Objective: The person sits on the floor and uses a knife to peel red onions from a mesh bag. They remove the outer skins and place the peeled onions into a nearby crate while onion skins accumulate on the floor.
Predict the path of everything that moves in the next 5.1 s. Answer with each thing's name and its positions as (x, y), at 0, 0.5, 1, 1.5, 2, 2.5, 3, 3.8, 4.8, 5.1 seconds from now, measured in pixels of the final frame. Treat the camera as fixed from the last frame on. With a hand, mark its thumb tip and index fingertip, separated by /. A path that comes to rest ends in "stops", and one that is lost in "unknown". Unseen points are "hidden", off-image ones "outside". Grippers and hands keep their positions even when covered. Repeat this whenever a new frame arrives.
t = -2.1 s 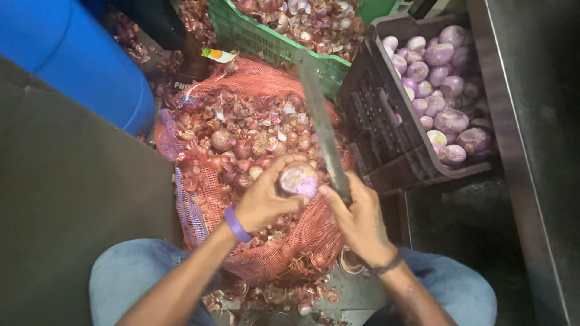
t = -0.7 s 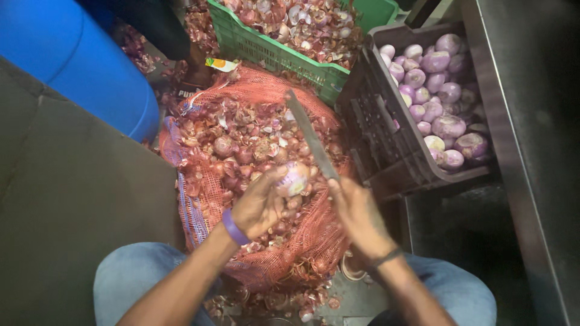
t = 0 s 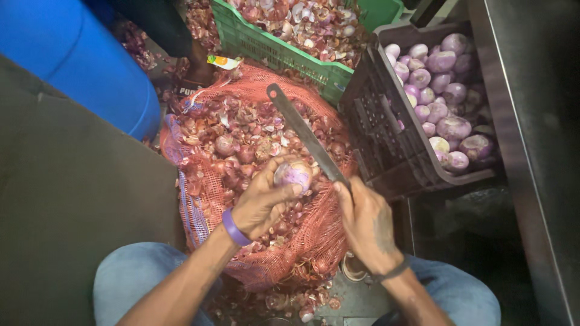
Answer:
long knife: (310, 140) (289, 154) (287, 157) (299, 149) (336, 133) (311, 144) (324, 144) (299, 156) (294, 159) (318, 148)
red onion: (294, 177) (291, 174) (290, 174) (294, 175) (301, 183) stops
left hand: (298, 187)/(297, 158) (301, 189)/(292, 152) (305, 190)/(296, 158) (305, 193)/(298, 160) (310, 204)/(308, 165) (305, 203)/(304, 168) (309, 213)/(312, 171) (313, 215)/(315, 173) (311, 202)/(305, 171) (310, 206)/(304, 171)
right hand: (336, 185)/(345, 195) (326, 189)/(341, 196) (323, 193)/(336, 195) (334, 187)/(346, 194) (335, 180)/(343, 181) (335, 184)/(349, 190) (334, 187)/(346, 179) (315, 200)/(321, 187) (330, 194)/(342, 202) (333, 192)/(340, 194)

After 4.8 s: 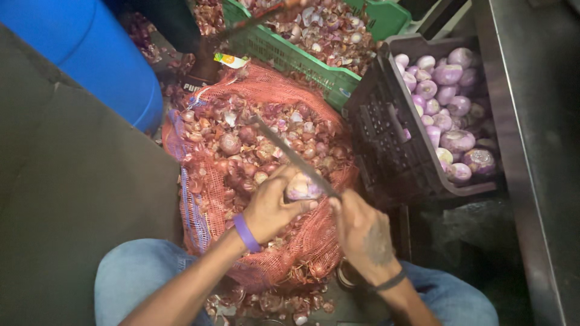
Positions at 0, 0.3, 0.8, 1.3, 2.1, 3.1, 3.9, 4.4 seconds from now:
long knife: (301, 163) (324, 153) (329, 149) (299, 155) (328, 156) (321, 151) (300, 157) (339, 148)
left hand: (316, 207)/(311, 175) (315, 211)/(310, 175) (311, 196)/(310, 166) (309, 192)/(310, 175) (312, 198)/(310, 177) (313, 200)/(311, 179) (287, 168)/(307, 172) (290, 170)/(308, 178)
right hand: (335, 199)/(346, 208) (337, 198)/(344, 200) (335, 204)/(337, 210) (335, 195)/(342, 204) (333, 197)/(339, 199) (327, 205)/(331, 197) (317, 210)/(321, 196) (327, 195)/(331, 188)

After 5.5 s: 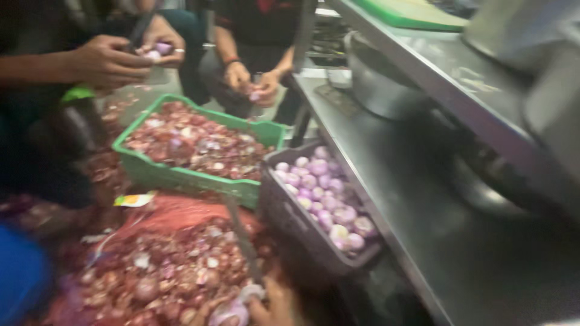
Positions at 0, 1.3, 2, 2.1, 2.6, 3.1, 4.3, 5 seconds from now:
long knife: (246, 246) (246, 247) (246, 251) (248, 250) (240, 255) (249, 244) (232, 257) (243, 256)
red onion: (230, 314) (231, 301) (226, 300) (227, 301) (228, 303) (227, 304) (224, 309) (228, 315)
left hand: (244, 290)/(244, 272) (235, 303)/(230, 278) (237, 299)/(234, 279) (235, 298)/(233, 279) (239, 300)/(237, 281) (242, 298)/(230, 279) (235, 309)/(234, 287) (238, 317)/(238, 290)
right hand: (247, 295)/(251, 275) (250, 294)/(249, 278) (243, 302)/(246, 283) (241, 304)/(244, 283) (238, 308)/(240, 288) (246, 295)/(250, 268) (242, 311)/(242, 291) (246, 304)/(242, 289)

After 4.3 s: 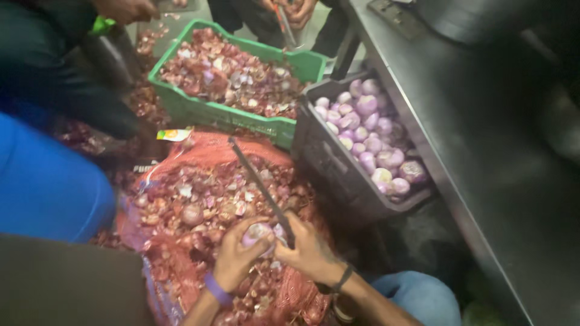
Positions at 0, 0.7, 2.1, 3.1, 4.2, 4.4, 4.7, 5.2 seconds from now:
long knife: (265, 192) (276, 193) hidden (297, 240) (275, 191) (261, 204) (260, 208) (249, 213)
red onion: (258, 238) (262, 244) (325, 191) hidden hidden hidden hidden hidden
red onion: (191, 215) (191, 215) (191, 215) hidden (247, 226) (244, 232) (242, 233) (254, 233)
left hand: (268, 240)/(267, 221) (272, 246)/(271, 223) (341, 196)/(330, 168) (215, 225)/(214, 213) (223, 205)/(258, 211) (227, 205)/(258, 210) (225, 206)/(250, 210) (229, 214)/(252, 215)
right hand: (275, 242)/(275, 225) (279, 236)/(275, 223) (264, 268)/(256, 256) (329, 262)/(324, 251) (291, 248)/(291, 252) (290, 264)/(289, 270) (289, 271)/(293, 283) (276, 281)/(277, 289)

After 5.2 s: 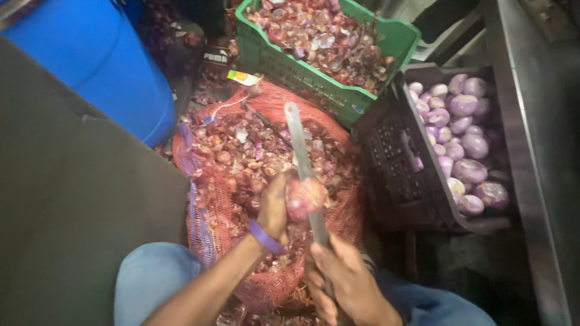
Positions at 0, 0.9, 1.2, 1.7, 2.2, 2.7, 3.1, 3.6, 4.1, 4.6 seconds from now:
long knife: (306, 177) (347, 157) (339, 151) (323, 175) (354, 158) (316, 173) (306, 191) (314, 174) (283, 190) (349, 157)
red onion: (303, 197) (301, 184) (310, 200) (299, 188) (290, 191) (293, 206) (285, 199) (307, 205) (303, 184) (321, 200)
left hand: (282, 171)/(303, 180) (301, 201)/(296, 167) (320, 231)/(306, 185) (308, 208)/(304, 168) (282, 177)/(308, 170) (278, 169)/(308, 182) (275, 165)/(304, 184) (286, 169)/(313, 179) (294, 166)/(305, 164) (322, 222)/(315, 157)
right hand: (314, 250)/(312, 257) (328, 227)/(342, 207) (330, 219)/(337, 209) (326, 225)/(337, 213) (337, 226)/(338, 231) (327, 239)/(328, 251) (315, 261)/(313, 261) (317, 251)/(317, 259) (304, 251)/(306, 250) (332, 214)/(336, 201)

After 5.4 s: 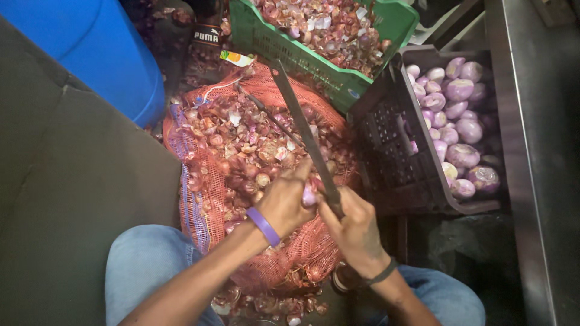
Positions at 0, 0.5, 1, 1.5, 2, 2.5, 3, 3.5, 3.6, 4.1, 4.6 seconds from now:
long knife: (309, 140) (338, 138) (358, 133) (331, 154) (353, 149) (320, 151) (330, 144) (346, 141) (327, 156) (350, 127) (339, 133)
red onion: (309, 194) (311, 189) (317, 195) (313, 190) (324, 183) (301, 182) (303, 186) (312, 193) (308, 183) (309, 186) (304, 187)
left hand: (312, 205)/(312, 154) (316, 203)/(318, 170) (318, 207)/(324, 172) (318, 205)/(323, 168) (314, 190)/(314, 161) (312, 196)/(304, 169) (309, 200)/(308, 168) (319, 210)/(321, 173) (315, 201)/(317, 164) (319, 202)/(316, 167) (312, 201)/(310, 174)
right hand: (319, 200)/(324, 194) (326, 198)/(332, 185) (340, 190)/(345, 191) (334, 199)/(326, 185) (337, 198)/(336, 167) (332, 203)/(336, 204) (328, 198)/(329, 193) (336, 190)/(337, 193) (329, 196)/(333, 197) (333, 182)/(334, 179) (326, 187)/(326, 181)

